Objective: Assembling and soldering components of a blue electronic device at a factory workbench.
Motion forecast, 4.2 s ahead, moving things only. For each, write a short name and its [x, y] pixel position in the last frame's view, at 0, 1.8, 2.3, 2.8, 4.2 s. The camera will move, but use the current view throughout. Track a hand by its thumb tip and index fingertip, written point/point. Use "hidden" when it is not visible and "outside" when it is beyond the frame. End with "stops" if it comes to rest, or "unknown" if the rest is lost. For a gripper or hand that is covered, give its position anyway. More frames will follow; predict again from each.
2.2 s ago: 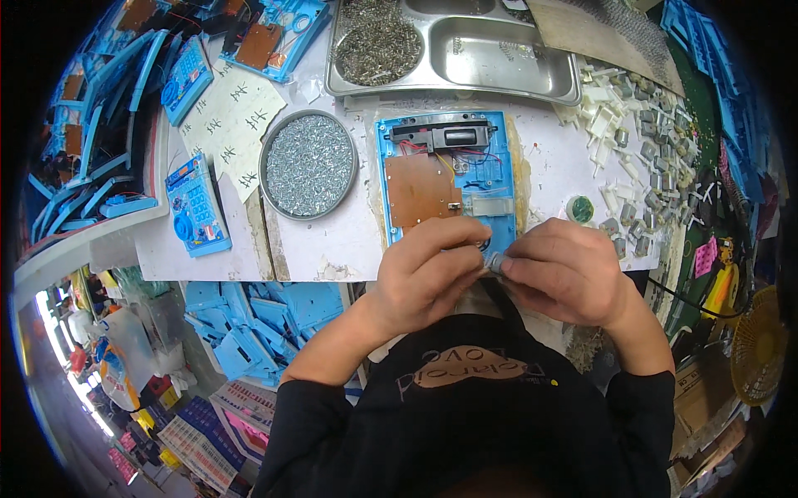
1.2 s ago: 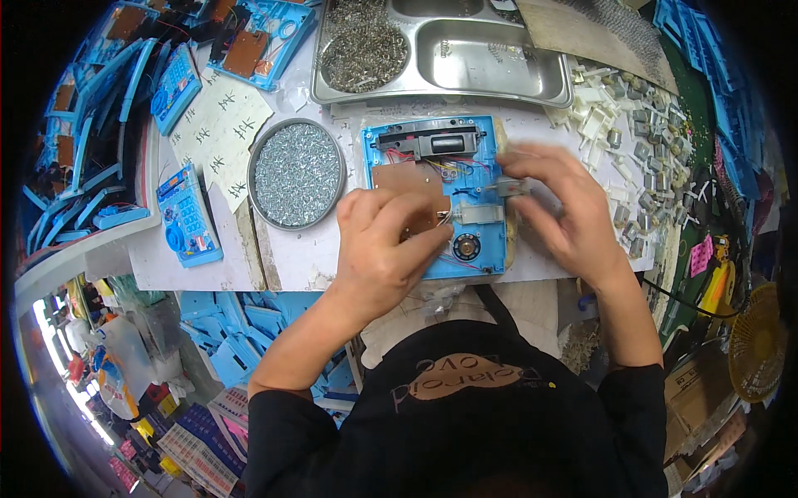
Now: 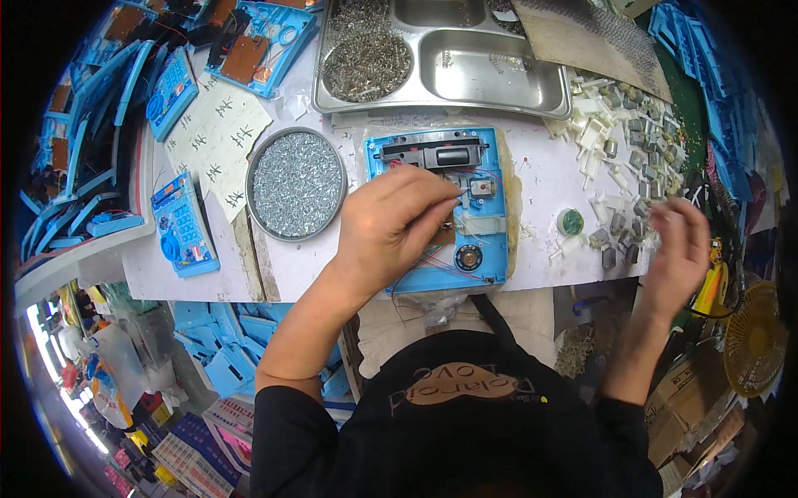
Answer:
black soldering iron: hidden [523, 162] [516, 162] [590, 264] [572, 264]
left hand: [447, 204]/[452, 189] [463, 203]/[460, 194] [461, 204]/[454, 193] [465, 208]/[472, 193] [467, 207]/[474, 193]
right hand: [661, 218]/[666, 200] [488, 204]/[506, 157] [485, 201]/[502, 149] [580, 284]/[593, 256] [556, 270]/[569, 253]

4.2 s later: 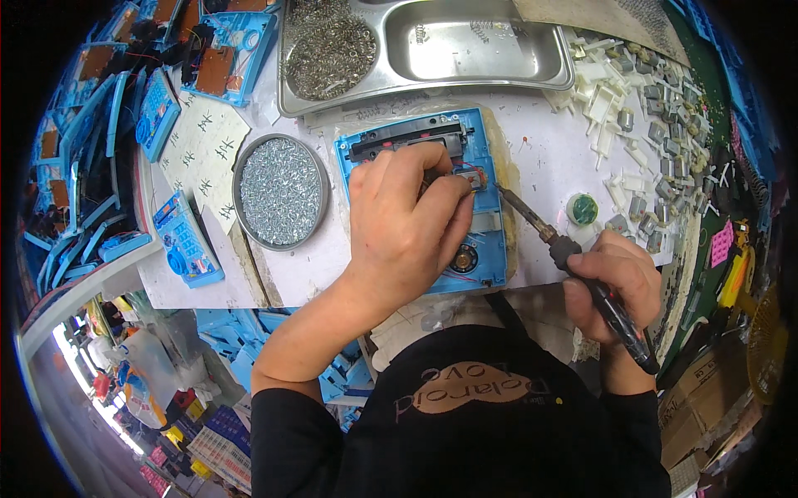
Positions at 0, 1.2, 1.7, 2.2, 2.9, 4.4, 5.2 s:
black soldering iron: [580, 265] [589, 257] [580, 253] [573, 250] [584, 247] [582, 253] [588, 253]
left hand: [459, 201]/[463, 187] [442, 192]/[454, 179] [454, 187]/[463, 172] stops
right hand: [562, 270]/[575, 255] [572, 268]/[587, 248] [562, 263]/[578, 242] [554, 261]/[567, 240] [564, 254]/[578, 241] [563, 257]/[576, 244] [569, 257]/[584, 245]

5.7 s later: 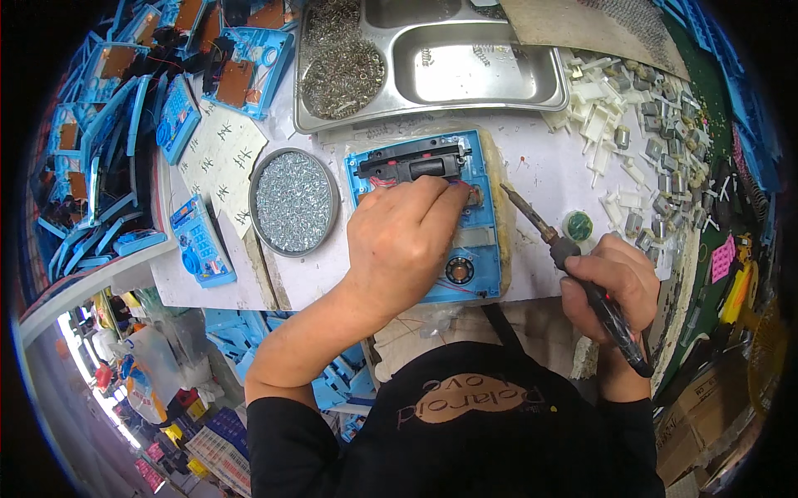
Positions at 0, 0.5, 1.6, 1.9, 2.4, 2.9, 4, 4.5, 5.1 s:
black soldering iron: [579, 268] [582, 268] [465, 167] [448, 162] [452, 163] [458, 169] [518, 251] [515, 250] [532, 253]
left hand: [452, 205]/[461, 190] [431, 216]/[426, 197] [415, 203]/[407, 196] [425, 209]/[420, 193] [428, 207]/[424, 201] [429, 209]/[427, 204] [421, 194]/[408, 196] stops
right hand: [560, 272]/[572, 260] [566, 271]/[577, 258] [455, 211]/[442, 139] [434, 197]/[421, 131] [446, 198]/[427, 140] [446, 198]/[430, 149] [504, 264]/[509, 244] [506, 260]/[501, 247] [521, 264]/[521, 244]

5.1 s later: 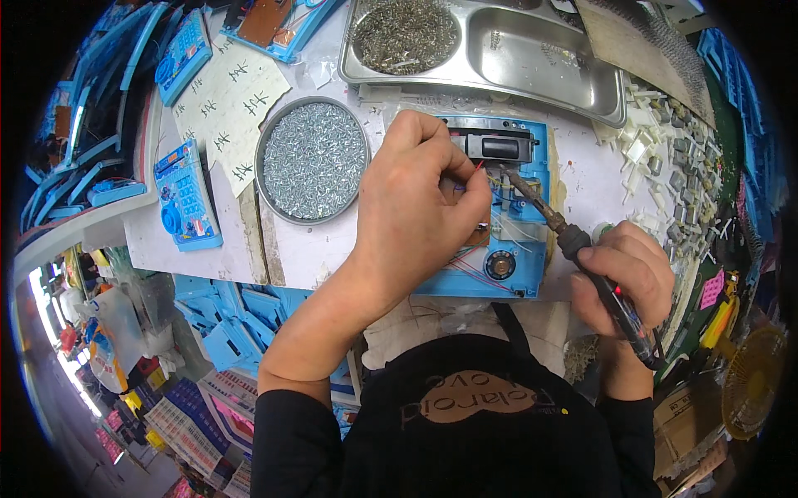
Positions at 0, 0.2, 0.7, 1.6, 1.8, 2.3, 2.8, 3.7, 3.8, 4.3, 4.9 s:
black soldering iron: [587, 258] [582, 251] [571, 244] [582, 259] [587, 260] [591, 261] [629, 249] [560, 196] [562, 201] [624, 292] [599, 283]
left hand: [472, 177]/[462, 174] [470, 176]/[460, 173] [471, 176]/[462, 173] [470, 172]/[460, 172] [470, 171]/[459, 171] [468, 176]/[455, 172] [501, 234]/[516, 223] [501, 221]/[497, 209] [502, 221]/[503, 210] [476, 248]/[492, 240] [476, 249]/[496, 237]
right hand: [569, 266]/[584, 248] [568, 261]/[580, 243] [555, 252]/[566, 231] [565, 266]/[579, 249] [568, 268]/[585, 250] [574, 268]/[590, 251] [618, 263]/[641, 239] [530, 218]/[550, 179] [529, 222]/[551, 188] [619, 304]/[622, 277] [592, 295]/[590, 274]

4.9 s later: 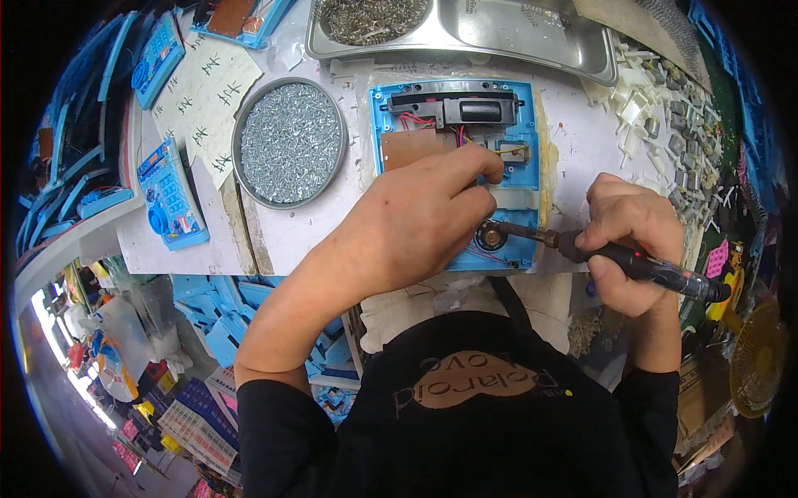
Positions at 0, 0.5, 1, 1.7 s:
black soldering iron: [601, 251] [623, 255] [611, 256] [599, 255]
right hand: [593, 265]/[590, 242] [617, 269]/[618, 240] [602, 266]/[605, 245] [589, 258]/[590, 243]

